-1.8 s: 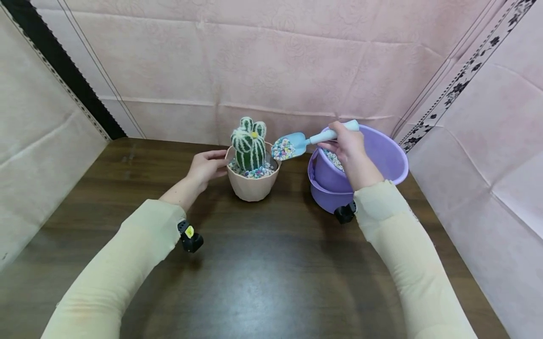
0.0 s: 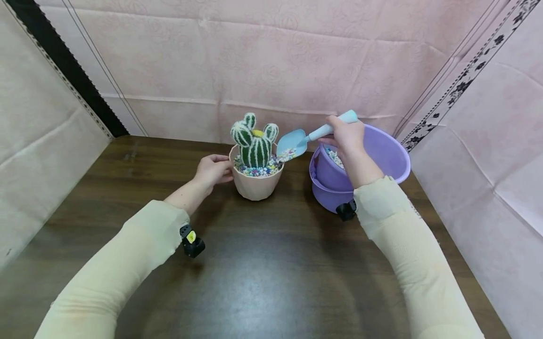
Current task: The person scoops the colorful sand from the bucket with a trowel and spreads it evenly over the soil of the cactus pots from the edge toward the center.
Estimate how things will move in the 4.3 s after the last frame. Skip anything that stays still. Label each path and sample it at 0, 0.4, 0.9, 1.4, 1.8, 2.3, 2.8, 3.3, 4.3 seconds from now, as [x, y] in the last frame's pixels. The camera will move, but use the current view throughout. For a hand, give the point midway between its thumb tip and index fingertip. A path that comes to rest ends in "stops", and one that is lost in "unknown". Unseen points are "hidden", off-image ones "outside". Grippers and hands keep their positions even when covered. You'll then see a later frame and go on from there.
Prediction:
light blue trowel: [316, 136] [316, 132] [319, 132] [363, 124] [400, 131] [388, 154] [375, 160] [376, 160] [376, 155]
left hand: [230, 160] [229, 157] [223, 154] [242, 150] [295, 152] [324, 146] stops
right hand: [328, 119] [326, 117] [332, 117] [384, 113] [420, 120] [396, 141] [377, 148] [380, 146] [382, 142]

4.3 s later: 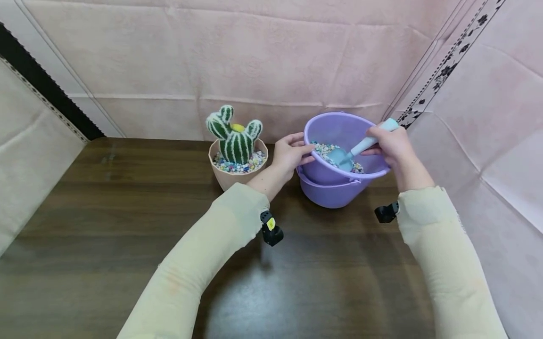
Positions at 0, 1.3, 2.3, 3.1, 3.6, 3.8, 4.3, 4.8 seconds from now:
light blue trowel: [361, 147] [364, 136] [373, 133] [368, 131] [362, 130] [356, 130] [337, 131] [320, 132]
left hand: [309, 139] [308, 141] [263, 152] [211, 159] [211, 154] [213, 156] [210, 151] [211, 151]
right hand: [367, 133] [385, 126] [396, 123] [389, 123] [383, 121] [377, 120] [359, 120] [343, 119]

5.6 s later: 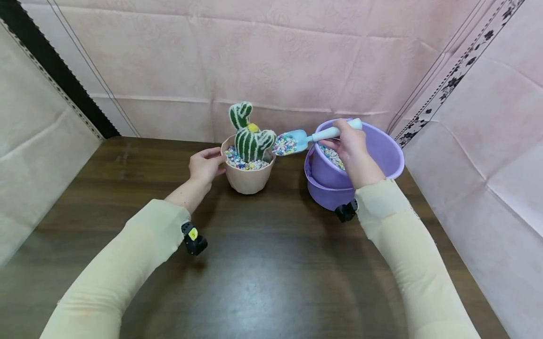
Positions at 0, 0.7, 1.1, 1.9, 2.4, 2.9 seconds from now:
light blue trowel: [316, 137] [309, 135] [310, 133] [300, 125] [310, 121] hidden
right hand: [333, 125] [326, 122] [325, 118] [307, 111] [321, 106] unknown

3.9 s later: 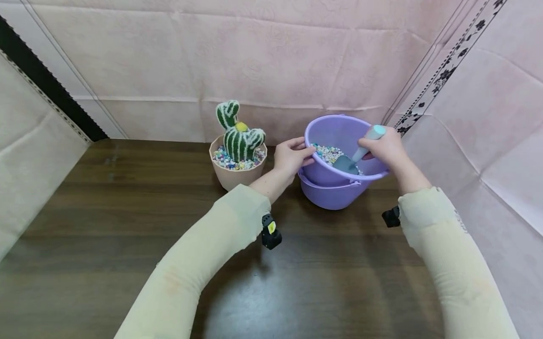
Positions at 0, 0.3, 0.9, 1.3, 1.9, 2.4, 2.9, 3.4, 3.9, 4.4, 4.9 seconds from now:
light blue trowel: [359, 154] [361, 153] [360, 150] [356, 148] [358, 141] [360, 139] [365, 136] [366, 136] [362, 136] [347, 130] [329, 133]
left hand: [310, 144] [310, 144] [309, 143] [309, 142] [307, 143] [269, 152] [212, 155] [214, 153] [215, 154] [216, 145] [218, 147]
right hand: [360, 142] [363, 140] [366, 136] [370, 132] [376, 128] [380, 127] [386, 127] [387, 127] [384, 126] [367, 121] [351, 120]

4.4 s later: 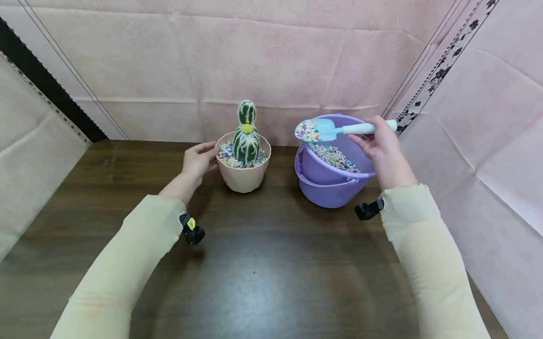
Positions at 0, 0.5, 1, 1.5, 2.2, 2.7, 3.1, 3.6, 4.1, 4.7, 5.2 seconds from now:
light blue trowel: [344, 129] [327, 132] [321, 130] [310, 130] [303, 129] [299, 123] [297, 118] [310, 117] [330, 116] [352, 116] [369, 114]
right hand: [363, 120] [348, 119] [341, 118] [326, 116] [317, 112] [311, 107] [304, 106] [322, 103] [348, 102] [373, 102] [390, 102]

